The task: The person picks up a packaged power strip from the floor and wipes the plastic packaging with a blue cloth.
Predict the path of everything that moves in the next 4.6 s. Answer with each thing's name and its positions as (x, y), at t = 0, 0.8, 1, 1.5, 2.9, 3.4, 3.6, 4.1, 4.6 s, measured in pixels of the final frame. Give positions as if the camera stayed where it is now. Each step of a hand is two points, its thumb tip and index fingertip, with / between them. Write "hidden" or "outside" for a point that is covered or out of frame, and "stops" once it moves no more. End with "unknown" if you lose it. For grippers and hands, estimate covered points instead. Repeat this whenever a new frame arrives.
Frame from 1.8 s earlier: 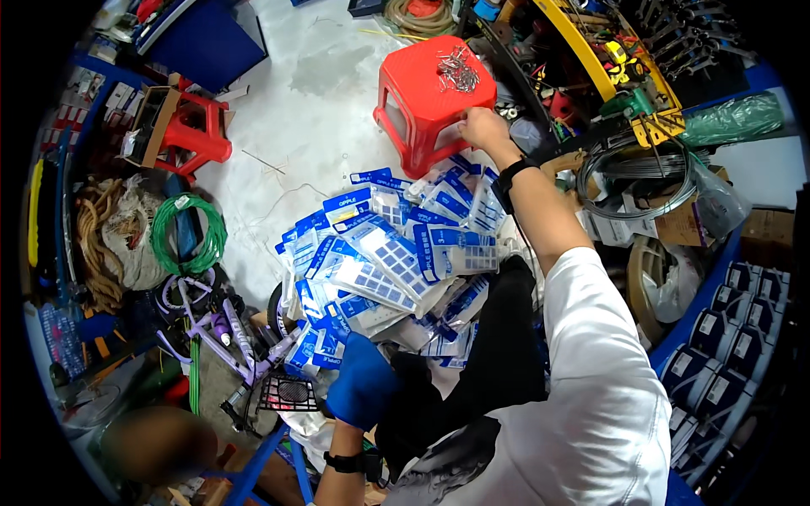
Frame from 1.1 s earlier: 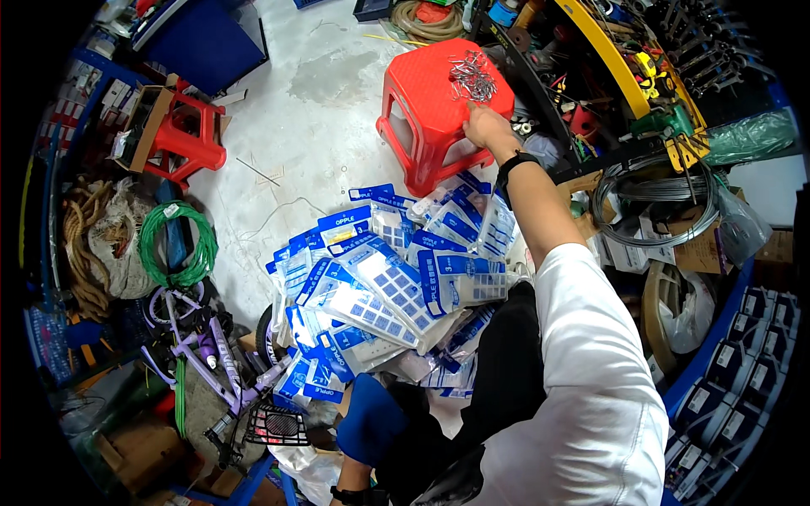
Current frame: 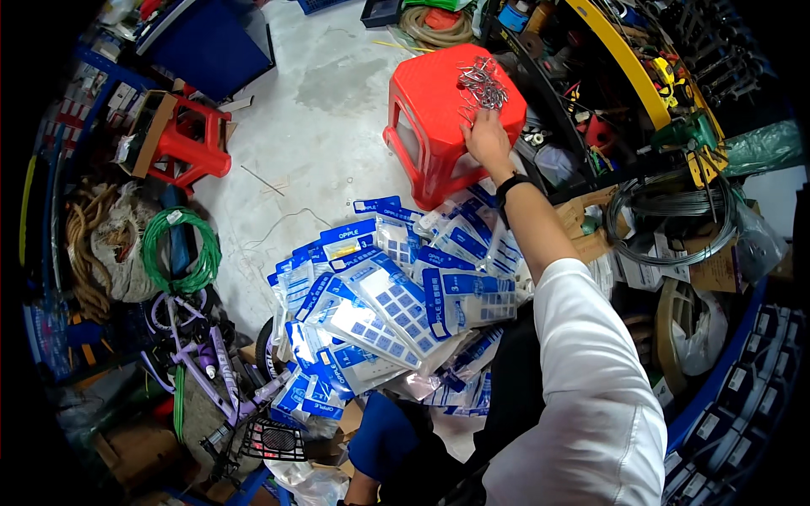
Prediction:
red plastic stool: (453, 116) (464, 122) (466, 122) (466, 123) hidden hidden hidden outside outside
pile of metal S-hooks: (482, 83) (494, 94) (495, 95) (496, 93) hidden hidden hidden hidden outside
blue cloth: (381, 435) (390, 432) (390, 428) (403, 423) outside outside outside outside outside
left hand: (407, 433)/(399, 422) (414, 427)/(404, 418) (414, 420)/(405, 411) (417, 409)/(408, 401) outside outside outside outside outside
right hand: (470, 125)/(483, 119) (512, 147)/(487, 137) (511, 150)/(495, 136) (512, 145)/(496, 130) unknown

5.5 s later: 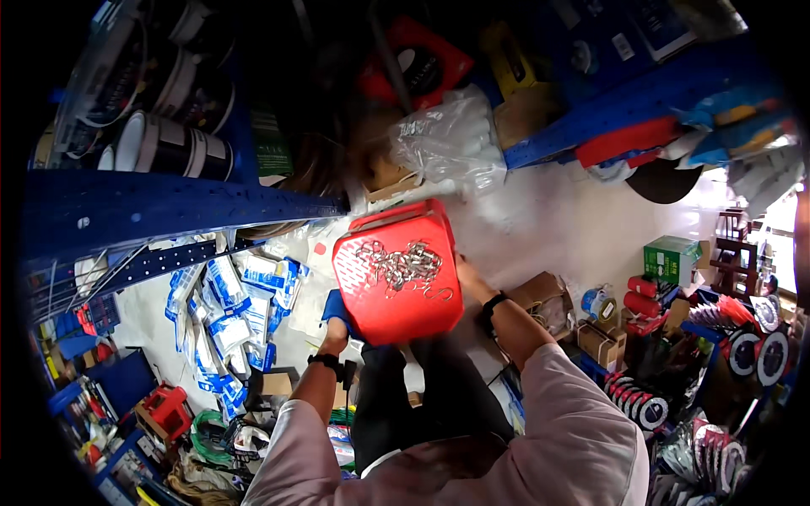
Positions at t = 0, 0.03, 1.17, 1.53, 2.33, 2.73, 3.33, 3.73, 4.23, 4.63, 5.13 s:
red plastic stool: (399, 272) (398, 268) (387, 253) stops
pile of metal S-hooks: (402, 263) (403, 260) (396, 240) stops
blue cloth: (335, 309) (337, 304) (302, 324) (286, 381) (229, 495) (199, 502) (141, 445) (125, 414) (111, 405) (109, 394) (108, 387)
metal S-hook: hidden hidden hidden hidden (226, 494) (184, 497) (137, 425) (82, 352) (70, 319) (69, 302) (55, 322)
left hand: (342, 295)/(358, 288) (343, 290)/(359, 284) (302, 321)/(305, 313) (274, 386)/(279, 367) (262, 503)/(230, 487) (202, 501)/(191, 489) (143, 437)/(141, 436) (133, 409)/(123, 405) (111, 400)/(110, 397) (115, 396)/(109, 388) (113, 389)/(109, 383)
right hand: (450, 247)/(450, 253) (449, 246)/(450, 250) (431, 275)/(432, 266) (429, 266)/(429, 262) (238, 500)/(231, 495) (196, 503)/(189, 499) (141, 432)/(142, 428) (86, 359)/(85, 353) (70, 324)/(70, 315) (72, 311)/(73, 301) (59, 331)/(54, 316)

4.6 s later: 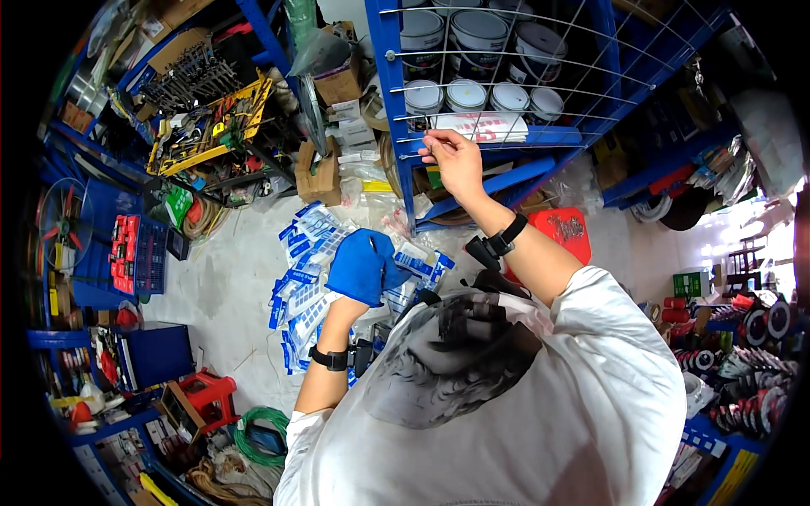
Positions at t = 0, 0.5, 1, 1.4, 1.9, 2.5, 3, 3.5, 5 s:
blue cloth: (363, 266) (402, 243) (403, 247) (434, 223) (444, 211) (449, 242) (537, 231) (567, 236) (580, 215)
metal S-hook: (424, 130) (426, 122) (436, 133) (472, 124) (514, 115) hidden hidden hidden hidden
left hand: (385, 265)/(384, 251) (423, 243)/(429, 231) (427, 242)/(429, 235) (469, 213)/(468, 218) (467, 211)/(465, 204) (472, 251)/(471, 236) (550, 251)/(546, 232) (573, 248)/(571, 242) (594, 232)/(589, 219)
right hand: (428, 139)/(424, 135) (420, 134)/(427, 118) (433, 155)/(437, 146) (457, 210)/(462, 208) (519, 118)/(519, 120) (545, 172)/(546, 175) (575, 248)/(574, 249) (553, 228)/(551, 234) (603, 190)/(600, 187)

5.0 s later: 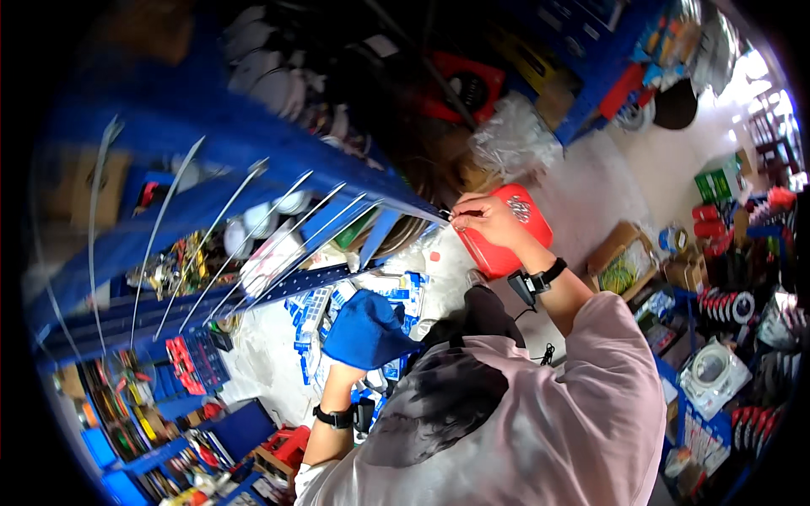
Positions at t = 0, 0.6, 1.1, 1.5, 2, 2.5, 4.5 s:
blue cloth: (367, 330) (295, 381) (287, 378) (291, 378) (298, 382) (317, 392) (358, 466)
metal S-hook: (448, 216) (277, 226) (273, 217) (258, 227) (295, 225) hidden hidden
left hand: (407, 330)/(390, 321) (325, 365)/(306, 369) (312, 371)/(301, 364) (321, 370)/(303, 367) (319, 368)/(306, 363) (331, 385)/(319, 373) (354, 451)/(353, 452)
right hand: (456, 222)/(453, 217) (285, 228)/(283, 219) (276, 232)/(286, 217) (256, 233)/(265, 226) (298, 233)/(308, 228) (342, 417)/(336, 403) (324, 353)/(334, 348)

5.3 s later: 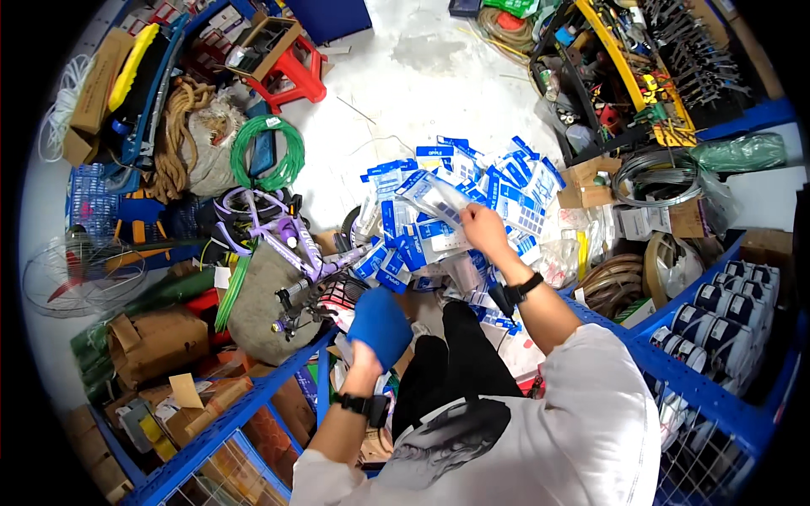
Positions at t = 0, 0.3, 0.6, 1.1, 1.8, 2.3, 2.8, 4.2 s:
blue cloth: (381, 326) (379, 312) (321, 285) (404, 373) (522, 469) (540, 469) (589, 479) outside
packaged power strip: (437, 199) (386, 280) (380, 328) (450, 404) (594, 448) (614, 488) outside outside
left hand: (397, 323)/(395, 322) (382, 286)/(412, 271) (328, 272)/(363, 253) (410, 356)/(452, 361) (525, 477)/(563, 449) (542, 484)/(574, 434) (605, 480)/(632, 465) outside
right hand: (463, 212)/(466, 219) (407, 343)/(415, 342) (380, 435)/(383, 435) (430, 483)/(426, 480) (668, 453)/(660, 427) (700, 495)/(690, 483) outside outside

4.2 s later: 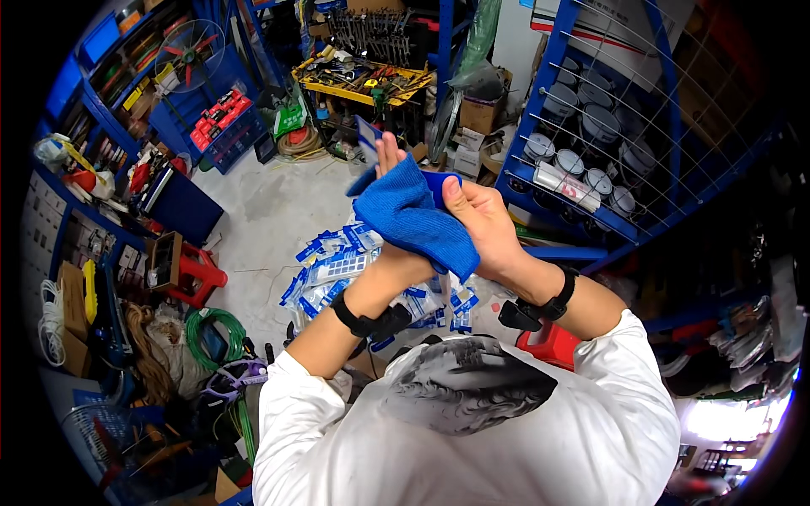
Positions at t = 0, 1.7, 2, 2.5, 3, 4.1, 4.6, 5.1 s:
blue cloth: (415, 218) (362, 138) (417, 223) (437, 186) (444, 218) (399, 161) (397, 172) (408, 99)
packaged power strip: (433, 196) (430, 239) (430, 261) (452, 240) (435, 230) (360, 191) (419, 128) (442, 120)
left hand: (457, 219)/(433, 160) (371, 152)/(378, 144) (423, 238)/(424, 239) (445, 225)/(416, 201) (412, 215)/(382, 177) (395, 218)/(353, 178) (361, 119)/(377, 124) (354, 33)/(390, 44)
right hand: (454, 178)/(413, 186) (465, 224)/(443, 221) (454, 234)/(440, 228) (460, 194)/(445, 212) (458, 230)/(444, 172) (357, 197)/(360, 166) (416, 175)/(408, 139) (401, 187)/(391, 121)

